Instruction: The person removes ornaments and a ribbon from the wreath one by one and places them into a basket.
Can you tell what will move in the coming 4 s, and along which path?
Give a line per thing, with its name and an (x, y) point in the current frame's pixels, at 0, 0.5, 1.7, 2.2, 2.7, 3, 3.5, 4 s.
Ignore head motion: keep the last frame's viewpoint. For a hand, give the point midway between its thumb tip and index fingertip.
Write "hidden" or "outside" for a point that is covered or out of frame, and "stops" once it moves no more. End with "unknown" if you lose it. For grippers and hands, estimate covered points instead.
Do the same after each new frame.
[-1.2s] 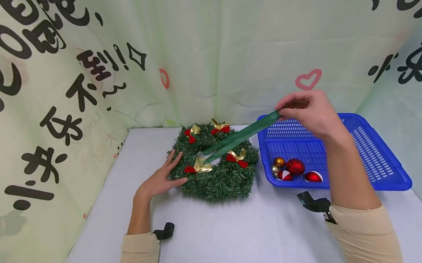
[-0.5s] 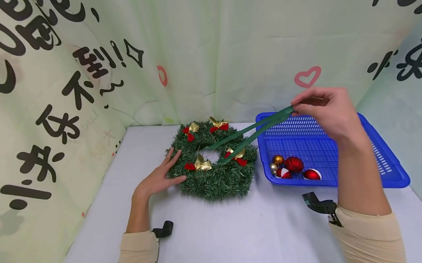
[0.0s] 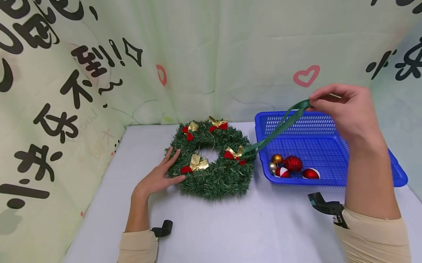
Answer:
green ribbon: (279, 129) (294, 119) (313, 125) (301, 134) (291, 145) (288, 148) (278, 152) hidden
right hand: (313, 99) (331, 94) (362, 95) (337, 110) (309, 124) (301, 130) (286, 144) unknown

